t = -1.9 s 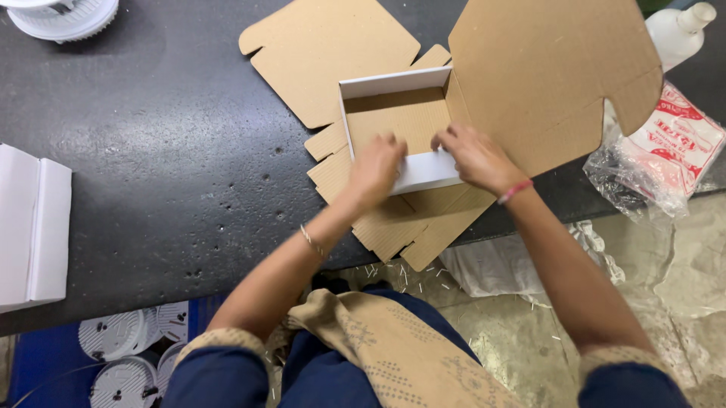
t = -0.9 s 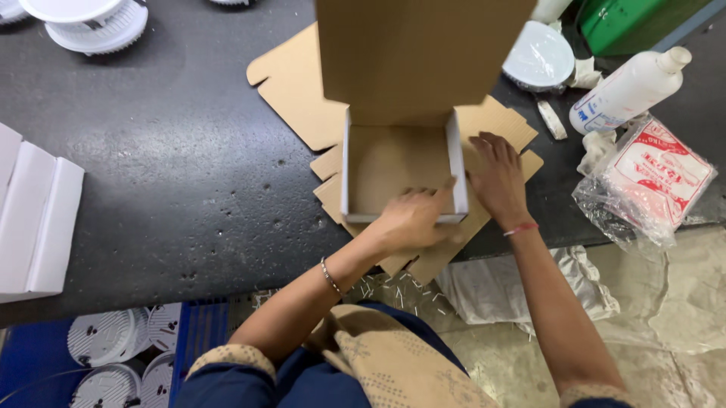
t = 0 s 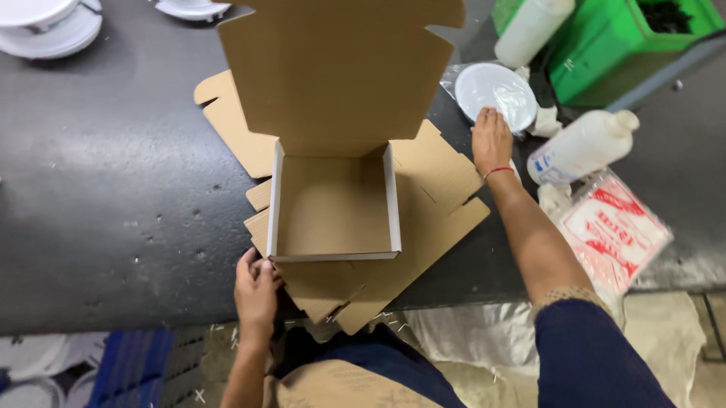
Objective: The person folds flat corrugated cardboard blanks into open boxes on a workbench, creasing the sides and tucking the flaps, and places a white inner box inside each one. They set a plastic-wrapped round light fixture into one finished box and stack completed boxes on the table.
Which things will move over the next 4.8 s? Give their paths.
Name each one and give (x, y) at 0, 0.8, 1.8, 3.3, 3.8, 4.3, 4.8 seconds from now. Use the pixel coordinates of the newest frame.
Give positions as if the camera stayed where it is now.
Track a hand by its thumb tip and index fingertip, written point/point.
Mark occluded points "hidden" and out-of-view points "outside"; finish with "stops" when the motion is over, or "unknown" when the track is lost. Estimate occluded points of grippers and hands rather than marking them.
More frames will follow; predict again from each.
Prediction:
white cardboard box: (335, 198) (335, 198) (356, 166) (350, 133) (354, 123) (355, 124) (350, 133)
plastic-wrapped round light fixture: (495, 96) (508, 183) (334, 209) hidden hidden hidden hidden
left hand: (267, 263)/(261, 250) (204, 202)/(196, 188) (277, 76)/(258, 49) (266, 106)/(243, 81) (260, 54)/(260, 51) (262, 60)/(257, 53) (259, 126)/(254, 104)
right hand: (476, 124)/(485, 107) (564, 162)/(556, 154) (437, 92)/(457, 84) (418, 118)/(431, 96) (425, 83)/(427, 80) (425, 95)/(428, 70) (408, 145)/(414, 122)

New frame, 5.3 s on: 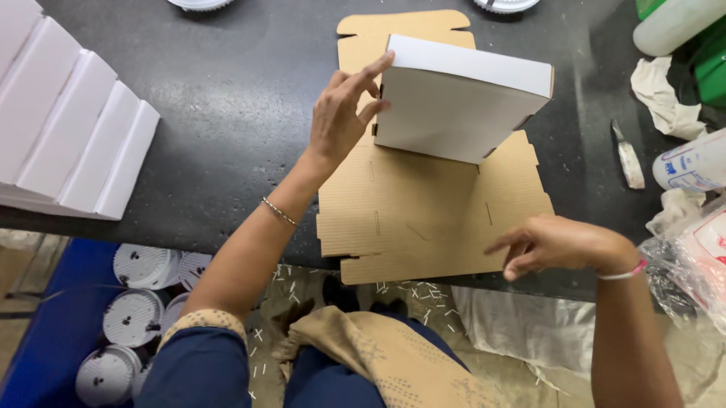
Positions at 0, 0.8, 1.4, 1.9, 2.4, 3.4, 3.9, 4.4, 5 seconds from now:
white cardboard box: (459, 100) (430, 159) (415, 173) outside outside hidden hidden hidden hidden
cardboard box blank: (431, 195) (431, 195) (431, 195) (431, 195) (431, 195) (427, 192) (407, 190) (409, 184) (413, 192)
flat cardboard box blank: hidden hidden hidden hidden hidden (424, 199) (408, 196) (399, 220) (386, 255)
left hand: (383, 105)/(389, 54) (336, 187)/(326, 179) (410, 268)/(413, 256) (313, 257)/(317, 244) (232, 254)/(237, 243) (327, 235)/(322, 213) (305, 223)/(288, 204) (282, 214)/(274, 192) (378, 239)/(372, 200)
right hand: (506, 242)/(491, 224) (510, 143)/(478, 147) (489, 171)/(465, 169) outside outside (544, 196)/(555, 192) (511, 230)/(520, 216) (522, 232)/(542, 209) (430, 235)/(457, 207)

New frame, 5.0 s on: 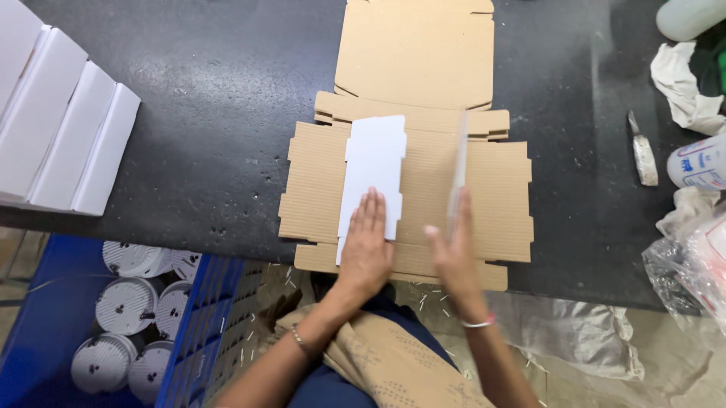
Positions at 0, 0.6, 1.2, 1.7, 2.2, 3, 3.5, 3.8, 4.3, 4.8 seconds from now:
cardboard box blank: (417, 187) (414, 178) (404, 182) (401, 185) (397, 179) (404, 178) (406, 179) (407, 179) stops
left hand: (378, 233)/(373, 192) (353, 116)/(357, 125) (392, 138)/(383, 123) (334, 73)/(350, 96) (358, 279)/(354, 247) (281, 160)/(289, 129) (331, 77)/(364, 95) (335, 100)/(355, 114) (353, 139)/(350, 112) (364, 145)/(353, 114)
right hand: (432, 229)/(461, 200) (486, 130)/(470, 133) (441, 151)/(452, 135) (495, 101)/(469, 119) (436, 281)/(438, 269) (441, 246)/(425, 235) (441, 244)/(426, 235) (426, 255)/(403, 231) (402, 252)/(368, 231) (401, 250)/(379, 232)

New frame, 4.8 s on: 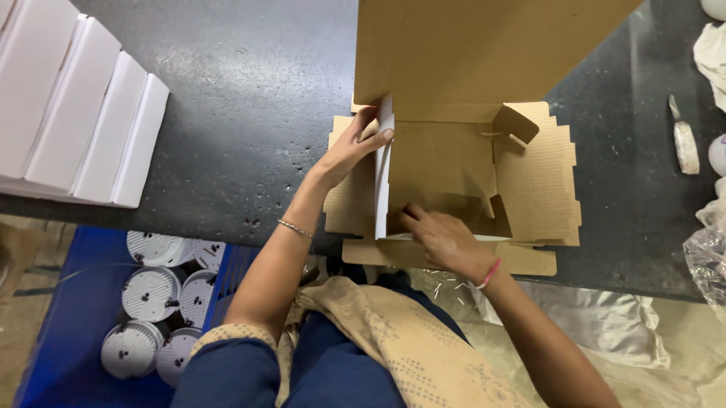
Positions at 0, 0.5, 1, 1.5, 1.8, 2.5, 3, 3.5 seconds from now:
cardboard box blank: (442, 172) (444, 173) (475, 156) (477, 155) (462, 164) (423, 135) (417, 132) (412, 131)
left hand: (392, 135)/(378, 103) (383, 142)/(372, 101) (427, 207)/(418, 174) (431, 201)/(428, 191) (380, 129)/(405, 109) (367, 154)/(385, 147) (440, 237)/(410, 192) (418, 210)/(412, 205)
right hand: (428, 241)/(405, 223) (408, 239)/(417, 216) (462, 223)/(455, 203) (450, 220)/(459, 214) (421, 217)/(424, 200) (524, 216)/(521, 191) (504, 201)/(491, 183) (497, 186)/(472, 181)

